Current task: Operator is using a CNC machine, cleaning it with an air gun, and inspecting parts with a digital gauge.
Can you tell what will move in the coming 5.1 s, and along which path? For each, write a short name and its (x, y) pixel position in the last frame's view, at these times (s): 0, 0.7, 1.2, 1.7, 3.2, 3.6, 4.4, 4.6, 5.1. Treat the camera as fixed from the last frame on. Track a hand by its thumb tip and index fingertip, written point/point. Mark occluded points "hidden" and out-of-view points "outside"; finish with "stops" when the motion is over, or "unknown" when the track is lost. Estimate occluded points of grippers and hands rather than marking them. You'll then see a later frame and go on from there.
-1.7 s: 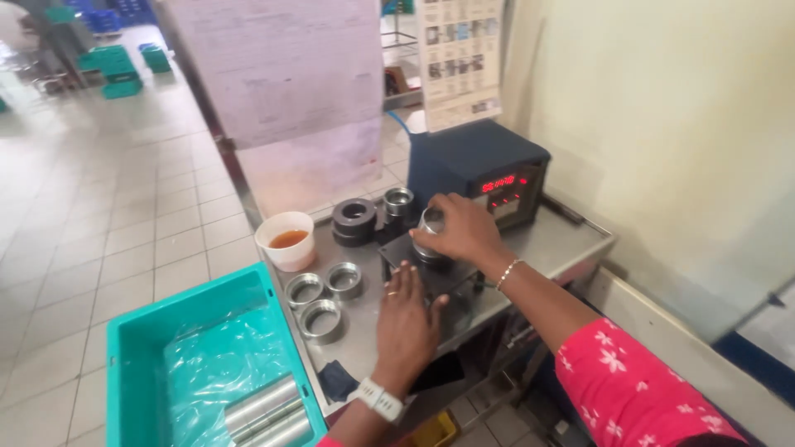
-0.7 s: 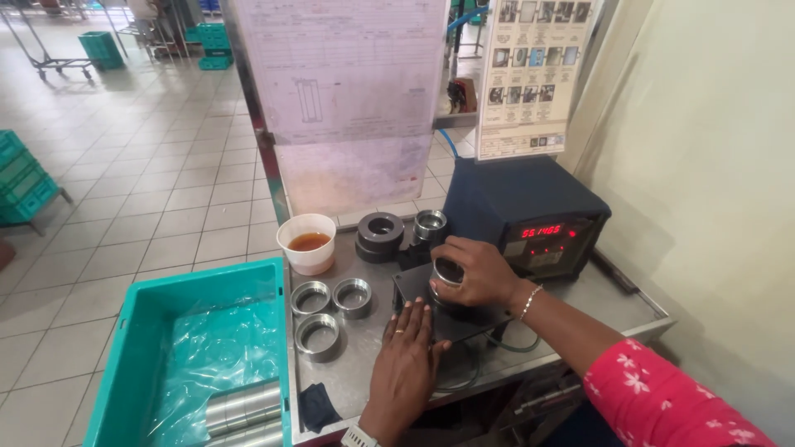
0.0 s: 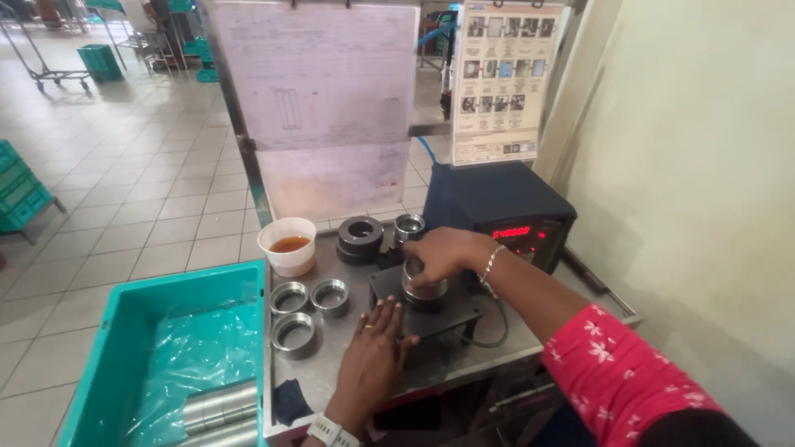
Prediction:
machined steel ring: (424, 278) (422, 284) (414, 278) (426, 284) (429, 279) (417, 279) (426, 281) (420, 282) (386, 270)
left hand: (414, 339)/(396, 304) (411, 340)/(395, 304) (408, 337)/(394, 306) (407, 337)/(392, 305) (409, 340)/(394, 305) (407, 340)/(393, 308) (409, 342)/(393, 307) (409, 344)/(394, 309) (374, 318)/(382, 304)
right hand: (413, 286)/(414, 255) (393, 288)/(396, 257) (400, 280)/(410, 258) (409, 263)/(398, 268) (434, 272)/(402, 273) (425, 295)/(402, 260) (439, 276)/(404, 281) (400, 285)/(408, 243) (374, 302)/(378, 248)

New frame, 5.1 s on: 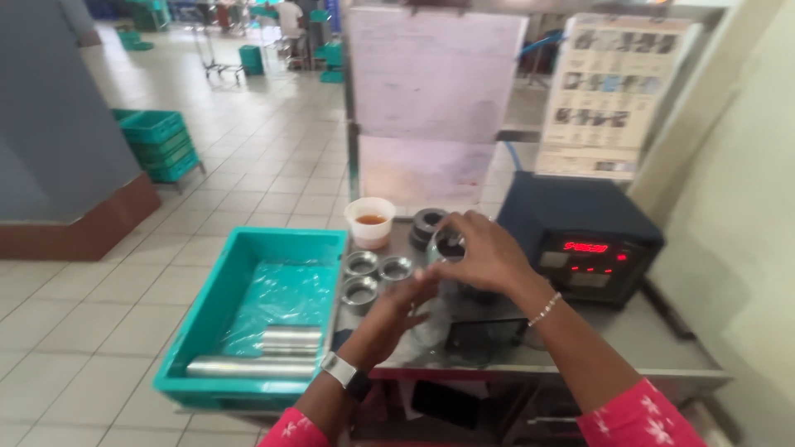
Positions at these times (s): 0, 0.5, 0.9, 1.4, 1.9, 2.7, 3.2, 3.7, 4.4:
machined steel ring: (447, 246) (269, 312) (317, 325) (286, 313) (278, 339) hidden hidden hidden hidden
machined steel ring: (360, 293) (360, 293) (360, 293) (360, 293) (351, 285) (302, 299) (239, 312) hidden hidden
machined steel ring: (361, 264) (361, 264) (361, 264) (361, 264) (361, 264) (361, 264) (361, 265) (363, 266) (293, 294)
small dark blue cloth: (342, 339) (342, 344) (348, 332) (310, 323) (324, 316) (342, 306) (371, 262) (382, 276) (332, 310)
left hand: (428, 285)/(438, 279) (271, 312)/(261, 311) (328, 349)/(314, 300) (293, 302)/(301, 295) (279, 326)/(267, 322) (304, 315)/(296, 273) (252, 314)/(224, 295) (297, 310)/(279, 266) (293, 287)/(290, 288)
right hand: (431, 270)/(444, 226) (329, 364)/(343, 351) (338, 309)/(337, 318) (300, 307)/(306, 296) (337, 301)/(344, 282) (321, 283)/(325, 270) (363, 251)/(368, 233) (363, 258)/(370, 246) (298, 287)/(306, 272)

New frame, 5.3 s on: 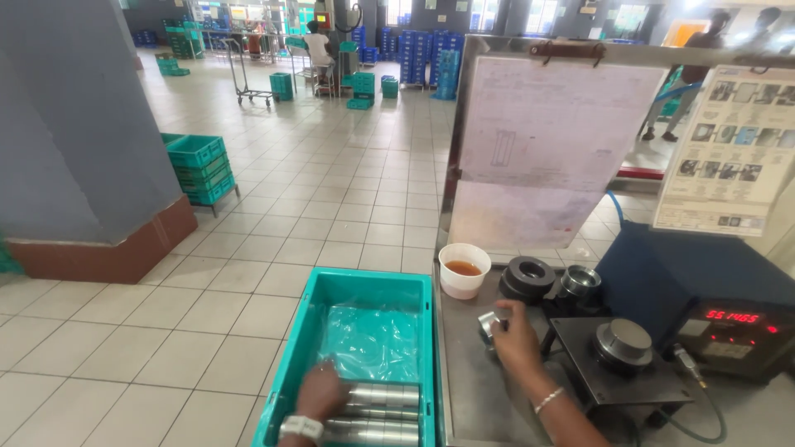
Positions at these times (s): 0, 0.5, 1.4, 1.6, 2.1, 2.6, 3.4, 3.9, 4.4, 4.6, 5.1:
machined steel ring: (492, 325) (419, 362) hidden hidden hidden hidden hidden hidden hidden hidden hidden
small dark blue cloth: (502, 325) (443, 364) (492, 377) (462, 420) (438, 412) hidden hidden hidden hidden hidden hidden
left hand: (350, 385)/(334, 357) (431, 376)/(403, 322) (300, 397)/(315, 366) (310, 391)/(313, 377) (422, 401)/(433, 376) unknown
right hand: (492, 322)/(501, 304) (436, 344)/(434, 324) (500, 383)/(492, 368) (464, 439)/(464, 410) outside unknown

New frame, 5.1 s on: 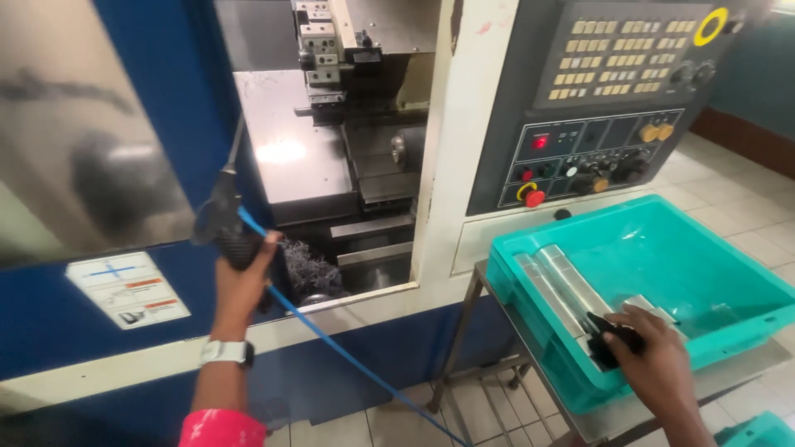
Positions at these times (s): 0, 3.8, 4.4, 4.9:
black air gun with blue hose: (225, 216) (87, 324) (242, 286) (216, 191)
blue sliding machine door with window: (87, 174) (3, 170) outside outside
shiny steel ring blank: hidden hidden (288, 265) (281, 241)
left hand: (276, 238)/(276, 242) (170, 319)/(137, 293) (258, 299)/(242, 298) (234, 214)/(214, 218)

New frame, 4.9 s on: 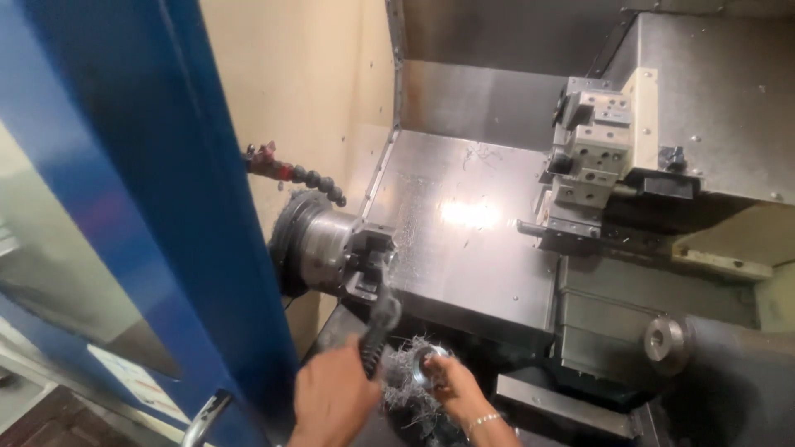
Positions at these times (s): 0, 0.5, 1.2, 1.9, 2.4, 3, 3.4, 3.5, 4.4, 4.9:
black air gun with blue hose: (378, 325) (381, 302) (227, 391) (208, 400) (198, 397) (166, 385) (364, 362) (377, 337) (396, 305) (356, 355)
shiny steel ring blank: (430, 364) (440, 319) (419, 274) (410, 257) (420, 252) (432, 245) (458, 322) (455, 334) (452, 355) (403, 272)
left hand: (384, 367)/(362, 356) (382, 336)/(363, 340) (277, 423)/(256, 389) (254, 409)/(230, 369) (205, 399)/(208, 369) (221, 398)/(188, 361) (349, 412)/(342, 370) (362, 387)/(355, 351) (383, 345)/(373, 321) (346, 394)/(335, 354)
right hand: (432, 357)/(430, 357) (454, 300)/(432, 310) (436, 251)/(399, 266) (429, 231)/(390, 248) (428, 227)/(401, 250) (438, 220)/(423, 236) (468, 302)/(457, 308) (471, 315)/(456, 325) (459, 340)/(448, 343) (413, 259)/(409, 268)

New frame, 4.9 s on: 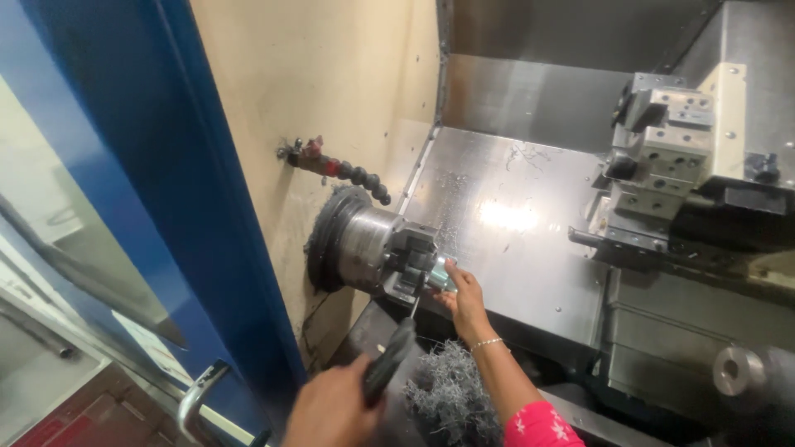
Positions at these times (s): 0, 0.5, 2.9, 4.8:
black air gun with blue hose: (390, 358) (229, 371) hidden hidden
blue sliding machine door with window: (112, 223) (112, 223) hidden (588, 300)
machined steel ring: hidden hidden (454, 308) outside
left hand: (378, 397)/(369, 355) (270, 408)/(248, 371) unknown
right hand: (450, 262)/(445, 271) (435, 264)/(436, 266) (441, 307)/(455, 298) outside

